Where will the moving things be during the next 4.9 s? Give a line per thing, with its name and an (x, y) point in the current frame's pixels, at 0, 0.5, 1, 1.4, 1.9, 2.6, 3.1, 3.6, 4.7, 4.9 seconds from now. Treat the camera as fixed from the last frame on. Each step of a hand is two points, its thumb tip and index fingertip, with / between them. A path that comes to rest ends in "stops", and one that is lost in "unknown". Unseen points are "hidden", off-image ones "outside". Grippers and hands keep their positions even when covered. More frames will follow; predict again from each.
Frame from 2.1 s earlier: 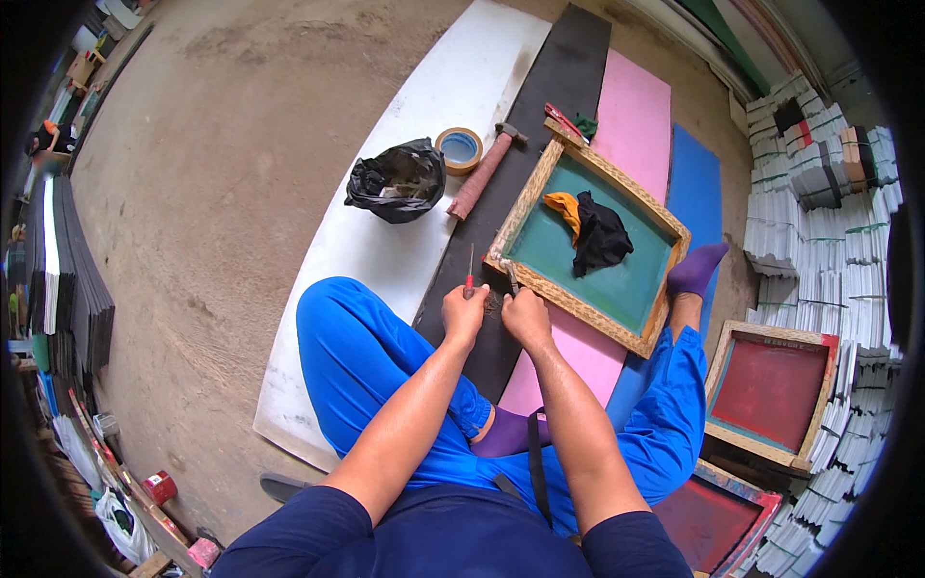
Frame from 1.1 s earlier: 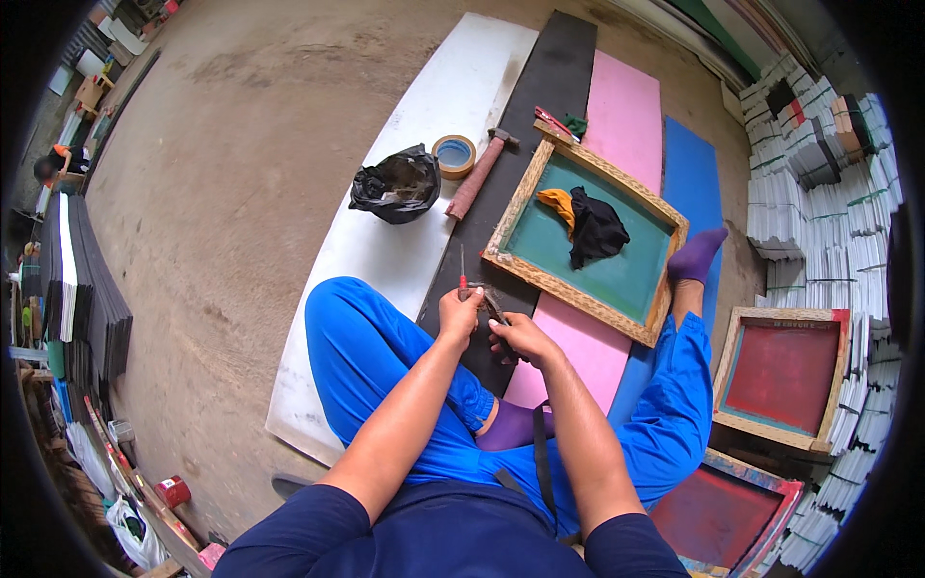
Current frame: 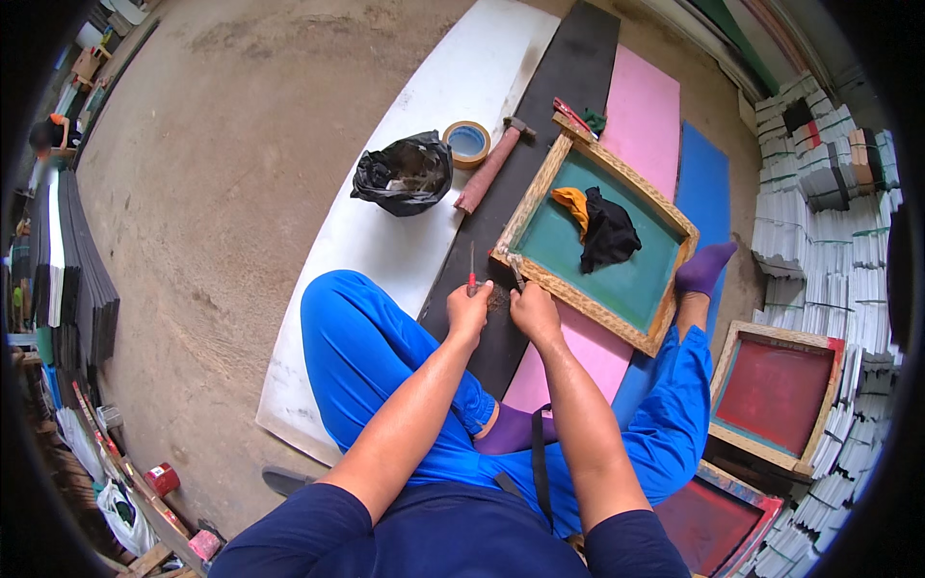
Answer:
black-handled pliers: (522, 286) (521, 288) (512, 310) (505, 318) (524, 290) (521, 286) (517, 286) (506, 309) (537, 292) (537, 291)
right hand: (514, 291)/(525, 295) (512, 289)/(513, 299) (499, 323)/(499, 320) (501, 322)/(497, 324) (513, 285)/(517, 294) (510, 288)/(523, 295) (511, 290)/(524, 295) (501, 313)/(514, 310) (527, 281)/(528, 294) (527, 284)/(530, 298)

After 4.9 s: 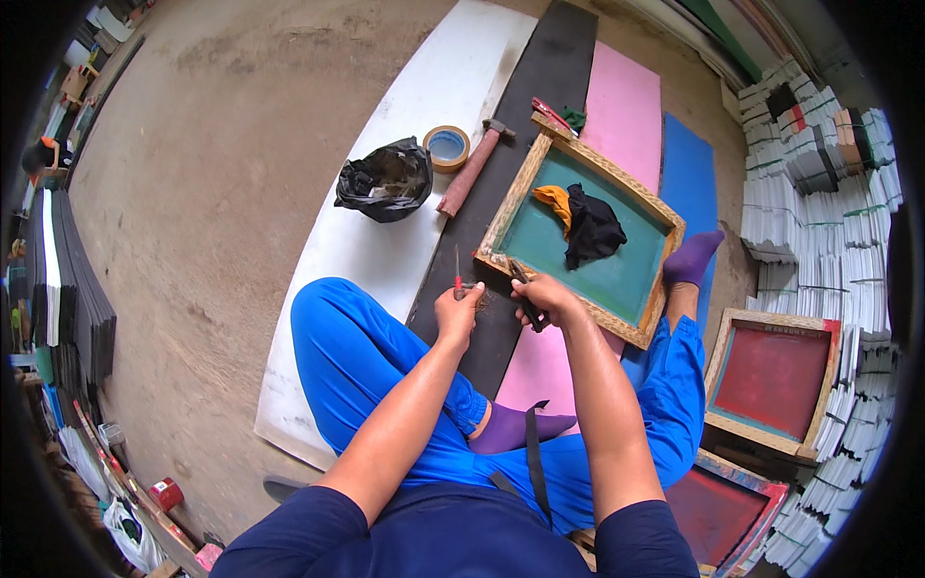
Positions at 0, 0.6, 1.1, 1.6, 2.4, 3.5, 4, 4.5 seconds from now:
black-handled pliers: (525, 290) (516, 290) (489, 312) (513, 296) (517, 286) (490, 315) (518, 295) (519, 291)
right hand: (514, 284)/(517, 298) (509, 290)/(515, 298) (481, 321)/(487, 323) (500, 294)/(502, 304) (508, 287)/(514, 304) (480, 323)/(484, 327) (504, 291)/(506, 300) (507, 287)/(511, 299)

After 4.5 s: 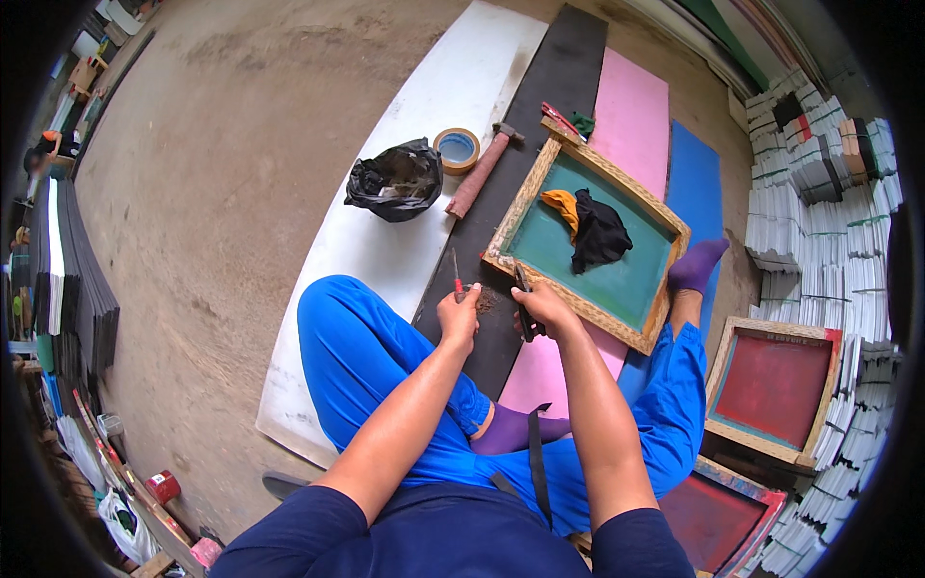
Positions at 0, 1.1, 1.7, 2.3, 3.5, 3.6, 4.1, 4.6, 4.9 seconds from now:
black-handled pliers: (525, 293) (519, 290) (495, 314) (495, 325) (519, 291) (520, 291) (517, 287) (511, 296) (493, 311)
right hand: (512, 289)/(517, 300) (512, 290)/(518, 304) (486, 322)/(492, 323) (485, 332)/(482, 335) (512, 282)/(513, 297) (513, 284)/(515, 297) (508, 291)/(516, 310) (502, 295)/(508, 305) (486, 320)/(494, 322)

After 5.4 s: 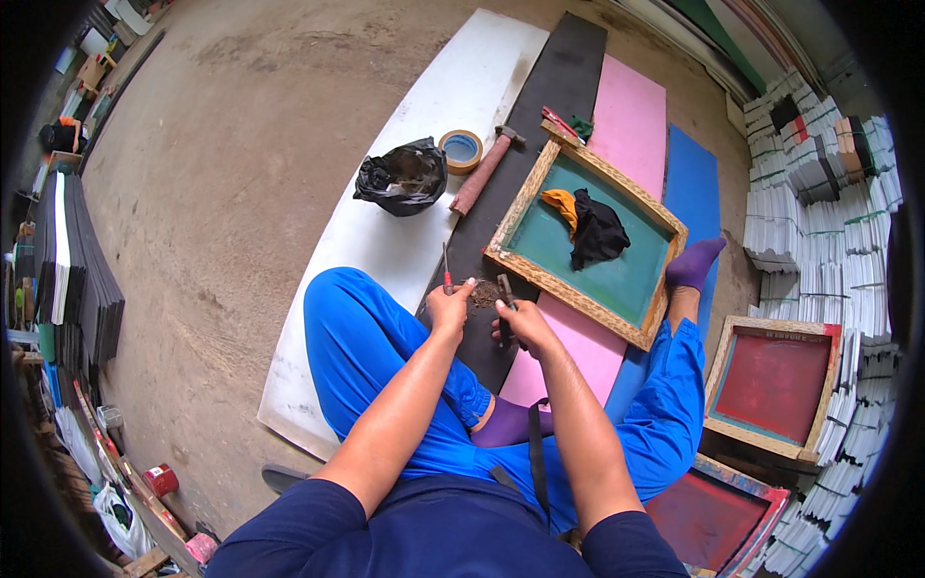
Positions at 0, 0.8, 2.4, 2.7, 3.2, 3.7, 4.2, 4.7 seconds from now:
red-handled screwdriver: (447, 277) (462, 278) (460, 281) (462, 280) (457, 281) (464, 280) stops
black-handled pliers: (509, 302) (522, 282) (496, 319) (495, 322) (521, 287) (526, 286) (516, 285) (497, 309)
right hand: (497, 303)/(495, 312) (510, 284)/(522, 300) (488, 329)/(487, 335) (490, 324)/(487, 332) (513, 286)/(513, 294) (518, 280)/(522, 295) (511, 288)/(516, 297) (487, 315)/(484, 321)

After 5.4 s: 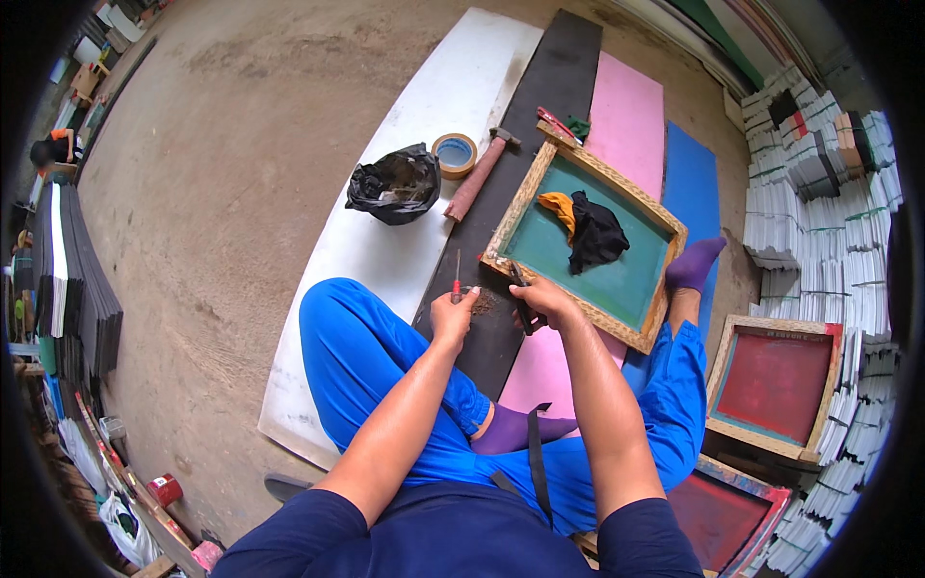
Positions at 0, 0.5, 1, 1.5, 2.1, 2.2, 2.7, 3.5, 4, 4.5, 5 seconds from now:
red-handled screwdriver: (457, 285) (461, 282) (459, 278) (454, 281) (456, 284) (462, 282) (477, 289) (513, 294) (517, 301) (565, 325) (534, 321)
black-handled pliers: (522, 292) (521, 287) (514, 288) (492, 324) (517, 293) (522, 299) (560, 343) (574, 355) stops
left hand: (477, 287)/(470, 306) (479, 285)/(473, 304) (477, 281)/(475, 297) (474, 287)/(473, 295) (473, 287)/(470, 303) (473, 284)/(472, 300) (489, 293)/(484, 308) (510, 302)/(502, 291) (511, 309)/(512, 310) (544, 338)/(539, 320) (492, 299)/(491, 261)
right hand: (511, 288)/(516, 299) (511, 289)/(517, 307) (505, 293)/(513, 297) (483, 330)/(489, 333) (502, 298)/(518, 311) (504, 303)/(517, 312) (548, 348)/(568, 345) (532, 317)/(563, 295) (519, 330)/(529, 319) (550, 330)/(545, 334) (527, 330)/(523, 336)

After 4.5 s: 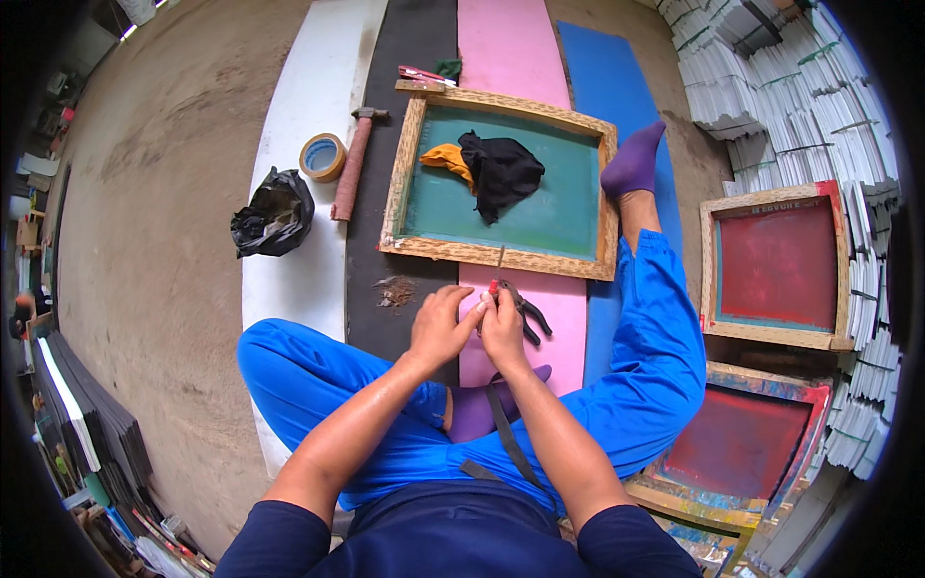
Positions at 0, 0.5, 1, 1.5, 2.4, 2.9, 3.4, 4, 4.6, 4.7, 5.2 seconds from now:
red-handled screwdriver: (494, 285) (461, 292) (426, 272) (465, 252) (492, 215) (485, 212) stops
left hand: (477, 306)/(469, 288) (408, 285)/(393, 247) (396, 239)/(388, 247) (391, 234)/(388, 240) (425, 304)/(392, 260) (417, 325)/(402, 278) (406, 298)/(386, 255) (385, 347)/(379, 302) (350, 302)/(358, 272) (359, 312)/(366, 273) (379, 327)/(382, 277)
right hand: (486, 293)/(486, 298) (463, 301)/(465, 308) (431, 278)/(444, 281) (475, 263)/(487, 254) (504, 231)/(506, 211) (419, 314)/(434, 276) (416, 284)/(428, 252) (433, 355)/(415, 321) (392, 342)/(377, 304) (402, 346)/(384, 308) (420, 340)/(404, 300)

